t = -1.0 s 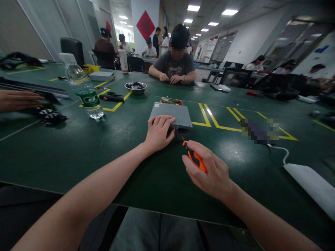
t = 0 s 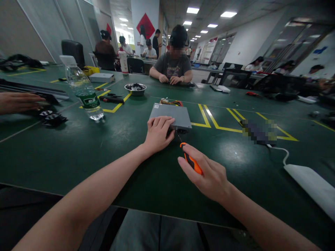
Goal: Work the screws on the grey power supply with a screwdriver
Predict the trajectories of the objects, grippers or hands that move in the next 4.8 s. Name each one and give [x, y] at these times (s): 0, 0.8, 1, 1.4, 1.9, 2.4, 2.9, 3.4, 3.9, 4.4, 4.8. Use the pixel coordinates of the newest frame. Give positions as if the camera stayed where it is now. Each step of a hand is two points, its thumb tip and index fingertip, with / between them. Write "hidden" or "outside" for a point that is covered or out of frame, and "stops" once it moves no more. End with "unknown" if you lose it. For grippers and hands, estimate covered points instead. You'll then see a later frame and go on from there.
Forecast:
orange and black screwdriver: [189, 156] [188, 156] [192, 155] [191, 155] [192, 154] [195, 156] [209, 157] [206, 155] [198, 157] [202, 155] [199, 156]
right hand: [186, 163]/[179, 159] [186, 163]/[178, 160] [188, 160]/[181, 156] [189, 159]/[180, 155] [189, 160]/[182, 156] [190, 163]/[184, 161] [202, 161]/[199, 161] [201, 159]/[195, 159] [193, 161]/[189, 161] [195, 160]/[194, 154] [193, 163]/[188, 158]

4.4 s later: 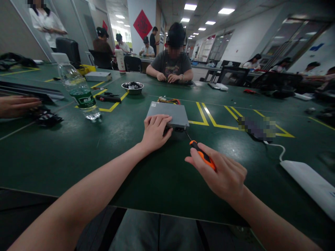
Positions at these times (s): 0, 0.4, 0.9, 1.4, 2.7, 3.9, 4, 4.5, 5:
orange and black screwdriver: [199, 153] [196, 154] [195, 154] [195, 153] [196, 154] [197, 154] [197, 154] [199, 156] [189, 154]
right hand: [192, 158]/[191, 152] [190, 161]/[185, 157] [192, 159]/[186, 157] [189, 161]/[185, 156] [193, 158]/[186, 156] [193, 159]/[187, 156] [193, 159]/[187, 156] [192, 162]/[190, 162] [186, 160]/[181, 159]

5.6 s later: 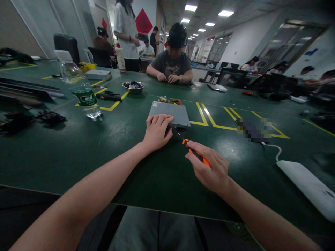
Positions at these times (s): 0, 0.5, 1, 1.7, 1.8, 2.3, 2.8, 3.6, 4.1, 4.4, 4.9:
orange and black screwdriver: [194, 151] [184, 156] [180, 156] [182, 156] [181, 153] [183, 153] [184, 155] [192, 149] [186, 153] [190, 151] [187, 154]
right hand: [190, 156]/[186, 157] [180, 169]/[171, 160] [177, 174]/[170, 164] [182, 175]/[179, 163] [186, 172]/[174, 164] [187, 169]/[176, 163] [180, 169]/[178, 165] [188, 158]/[188, 153] [185, 162]/[181, 158] [186, 160]/[186, 154] [184, 162]/[179, 159]

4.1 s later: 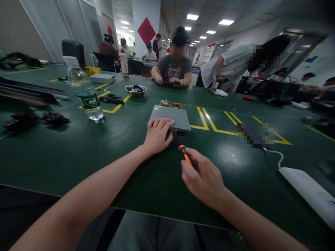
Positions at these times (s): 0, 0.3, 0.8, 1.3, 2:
orange and black screwdriver: [186, 157] [190, 155] [187, 158] [191, 157] [204, 160]
right hand: [185, 166]/[181, 162] [186, 164]/[186, 158] [184, 166]/[179, 163] [187, 164]/[182, 159] [200, 165]/[199, 162]

